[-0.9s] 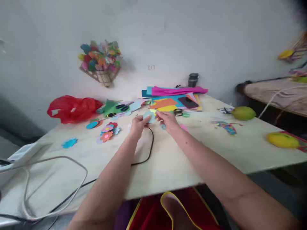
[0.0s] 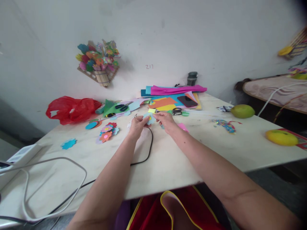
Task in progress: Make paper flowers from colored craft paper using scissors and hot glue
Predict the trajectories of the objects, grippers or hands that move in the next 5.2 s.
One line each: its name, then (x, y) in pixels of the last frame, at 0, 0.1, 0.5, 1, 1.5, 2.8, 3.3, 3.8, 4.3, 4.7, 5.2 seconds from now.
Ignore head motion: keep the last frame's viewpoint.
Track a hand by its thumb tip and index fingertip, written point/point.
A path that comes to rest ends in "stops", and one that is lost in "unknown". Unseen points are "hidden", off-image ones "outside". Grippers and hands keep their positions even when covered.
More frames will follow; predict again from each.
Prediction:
light blue paper flower with yellow center: (150, 118) (150, 118) (149, 118) (149, 119) (147, 117) (144, 116) (146, 118) (148, 119) (151, 120) stops
left hand: (151, 117)/(149, 122) (149, 115)/(149, 121) (152, 117)/(150, 120) (149, 115)/(149, 120) (147, 114)/(146, 120) (145, 113)/(144, 118) (147, 116)/(145, 120) (147, 117)/(144, 121) (148, 116)/(149, 122) stops
right hand: (153, 114)/(154, 117) (153, 114)/(155, 117) (153, 115)/(154, 118) (152, 115)/(154, 117) (155, 115)/(155, 117) (157, 119)/(160, 123) (156, 121)/(160, 124) (156, 123)/(161, 126) (151, 120)/(157, 123) (154, 114)/(152, 122) (155, 112)/(158, 117)

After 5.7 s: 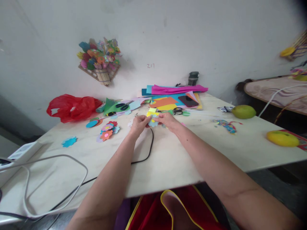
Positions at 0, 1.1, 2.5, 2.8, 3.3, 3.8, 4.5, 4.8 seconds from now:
left hand: (153, 116)/(149, 123) (152, 116)/(149, 123) (154, 119)/(151, 123) (155, 120)/(153, 122) (151, 116)/(151, 123) (149, 115)/(150, 123) (154, 122)/(151, 125) (155, 123)/(151, 127)

